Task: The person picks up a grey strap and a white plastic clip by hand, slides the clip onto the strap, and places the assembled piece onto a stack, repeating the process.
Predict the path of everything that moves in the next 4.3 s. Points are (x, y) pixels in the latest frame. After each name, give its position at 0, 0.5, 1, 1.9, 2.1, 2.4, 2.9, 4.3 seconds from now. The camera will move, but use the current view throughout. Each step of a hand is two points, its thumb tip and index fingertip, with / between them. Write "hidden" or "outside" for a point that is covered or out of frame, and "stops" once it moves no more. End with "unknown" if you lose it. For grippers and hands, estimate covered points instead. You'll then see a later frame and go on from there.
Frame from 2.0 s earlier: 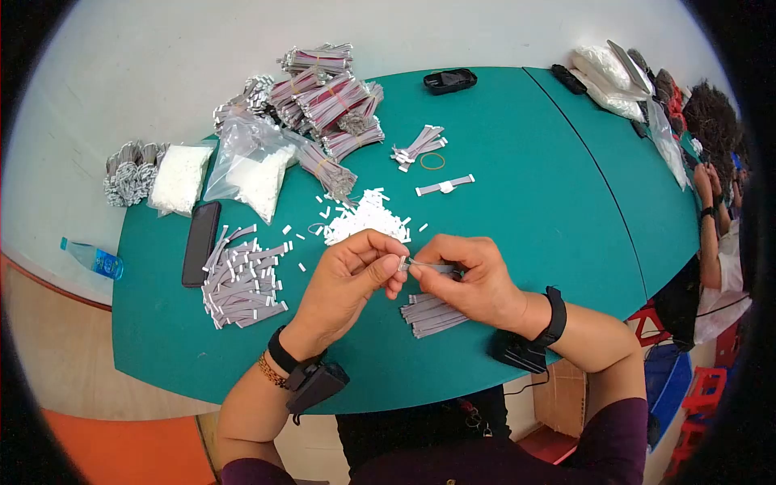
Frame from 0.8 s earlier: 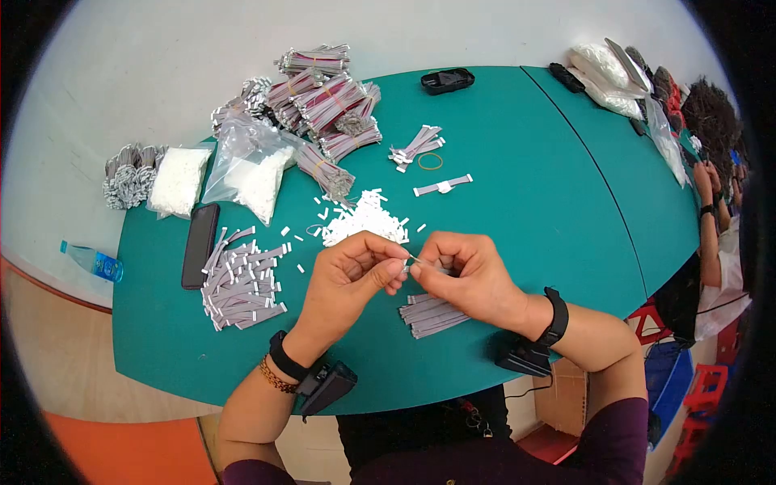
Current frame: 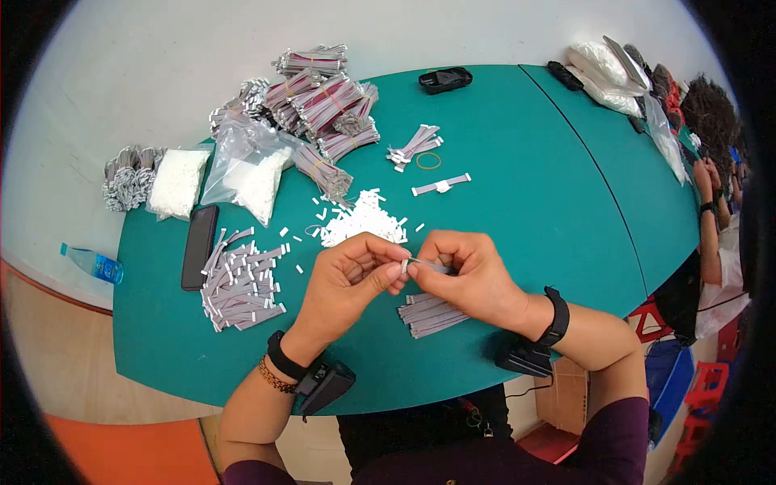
grey ribbon strap: (434, 267) (432, 264) (417, 258) (420, 273) (413, 264) (405, 257) (405, 260) (408, 268)
small white plastic clip: (404, 266) (405, 266) (401, 261) (404, 270) (401, 263) (394, 251) hidden hidden
left hand: (398, 267)/(405, 256) (399, 270)/(404, 258) (398, 268)/(400, 252) (400, 281)/(403, 264) (398, 272)/(400, 257) (391, 260)/(393, 244) (397, 262)/(394, 252) (398, 260)/(399, 257)
right hand: (413, 272)/(426, 278) (412, 270)/(425, 280) (412, 266)/(418, 276) (411, 277)/(415, 292) (410, 271)/(410, 284) (415, 253)/(402, 271) (410, 265)/(404, 266) (415, 257)/(411, 261)

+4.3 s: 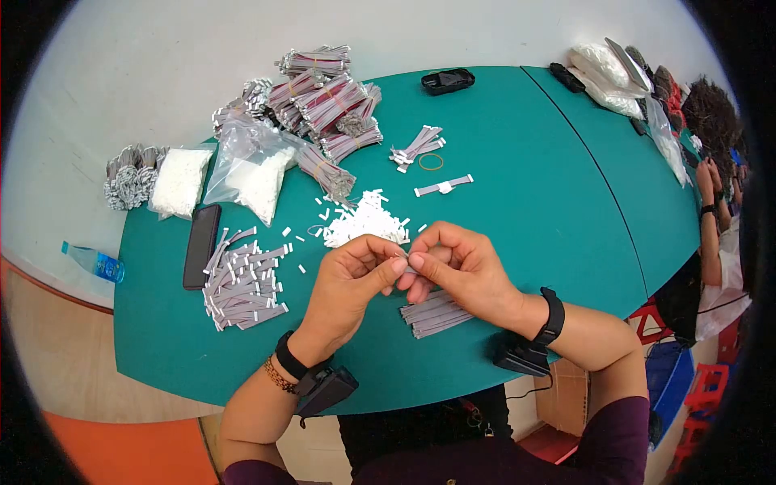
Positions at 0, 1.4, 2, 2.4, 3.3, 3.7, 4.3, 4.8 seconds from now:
left hand: (401, 261)/(402, 257) (405, 262)/(406, 261) (401, 257)/(404, 254) (394, 257)/(396, 257) (396, 255)/(397, 254) (394, 255)/(394, 255) (391, 243)/(398, 256) (388, 246)/(393, 262)

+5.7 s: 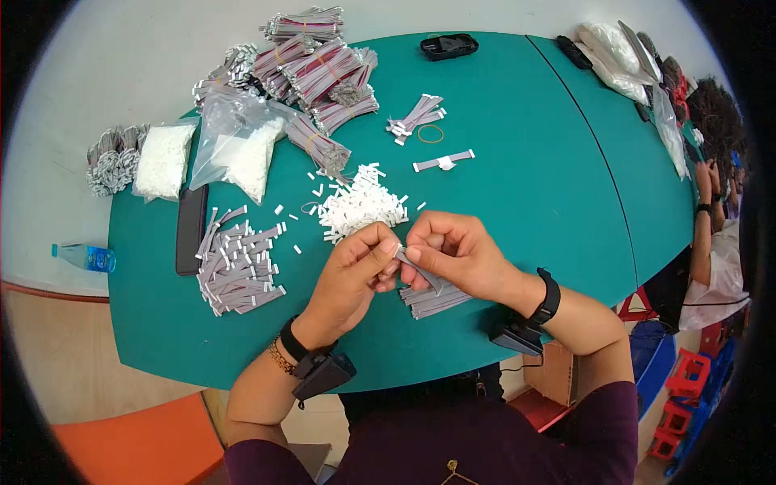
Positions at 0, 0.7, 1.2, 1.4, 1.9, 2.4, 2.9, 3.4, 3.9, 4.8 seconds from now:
left hand: (392, 237)/(394, 258) (393, 238)/(392, 257) (395, 239)/(393, 259) (395, 240)/(394, 259) (397, 244)/(391, 261) (404, 250)/(395, 263) (401, 248)/(394, 263) (402, 248)/(398, 265) (404, 251)/(397, 264) (399, 246)/(393, 259)

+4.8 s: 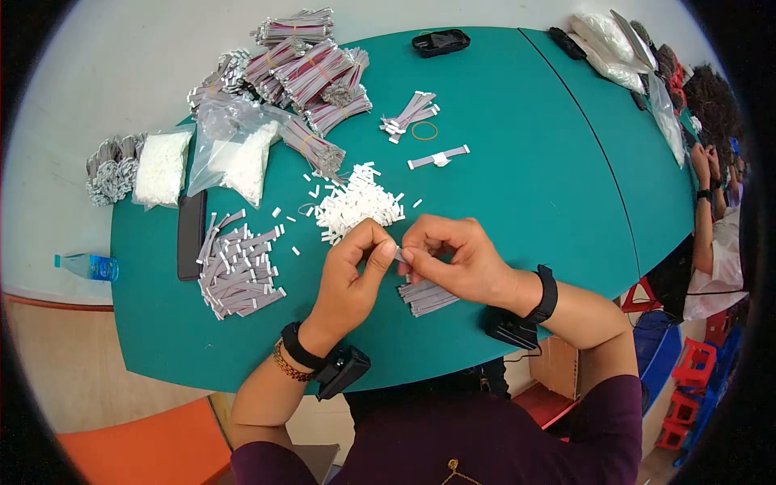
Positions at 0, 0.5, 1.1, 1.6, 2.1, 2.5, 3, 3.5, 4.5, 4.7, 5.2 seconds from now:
grey ribbon strap: (406, 259) (404, 255) (404, 257) (386, 234) (385, 224) (357, 238) (222, 284) hidden hidden hidden hidden
small white plastic clip: (398, 252) (398, 251) (380, 238) (365, 227) (373, 225) (315, 228) hidden hidden hidden hidden hidden
grey ribbon strap: hidden hidden hidden hidden hidden (440, 282) (420, 292) (430, 275) (414, 235) (417, 227) (410, 241)
small white plastic clip: hidden hidden hidden hidden hidden hidden hidden hidden (367, 208) (387, 214) (386, 224)
left hand: (394, 244)/(388, 257) (392, 243)/(386, 257) (394, 247)/(385, 259) (362, 221)/(363, 235) (366, 224)/(367, 232) (305, 221)/(312, 226) (201, 293)/(200, 292) (316, 249)/(313, 239) (370, 217)/(367, 207) (384, 218)/(385, 210) (386, 229)/(391, 224)
right hand: (407, 257)/(409, 260) (405, 253)/(409, 259) (404, 253)/(411, 262) (398, 244)/(403, 254) (400, 244)/(409, 259) (429, 239)/(424, 227) (432, 295)/(432, 284) (434, 275)/(441, 266) (404, 216)/(400, 224) (409, 210)/(404, 219) (405, 223)/(402, 235)

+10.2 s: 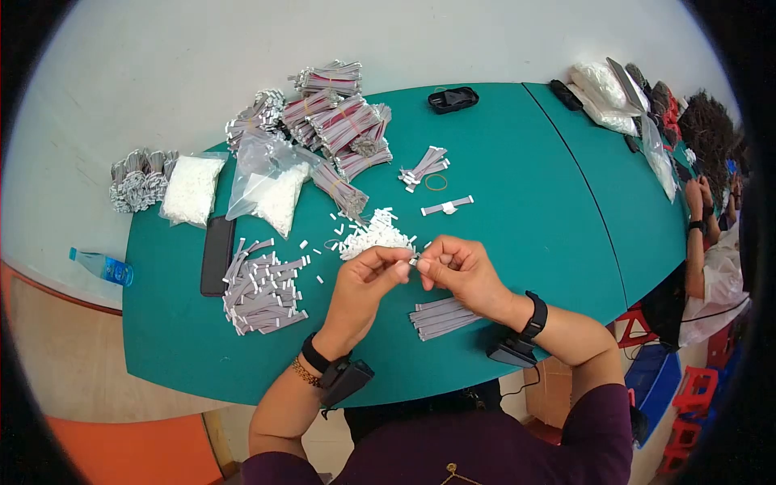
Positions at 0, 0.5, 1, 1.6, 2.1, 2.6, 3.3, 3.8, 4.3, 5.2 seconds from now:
small white plastic clip: (405, 263) (398, 259) (384, 272) hidden hidden hidden hidden hidden hidden hidden
small white plastic clip: hidden hidden hidden hidden hidden hidden hidden (391, 259) (399, 268) (410, 274)
left hand: (404, 266)/(409, 256) (395, 262)/(402, 248) (396, 262)/(405, 259) (332, 248)/(333, 240) (358, 266)/(354, 255) (358, 261)/(355, 255) (363, 249)/(364, 244) (388, 261)/(392, 251) (398, 267)/(400, 259) (414, 279)/(411, 277)

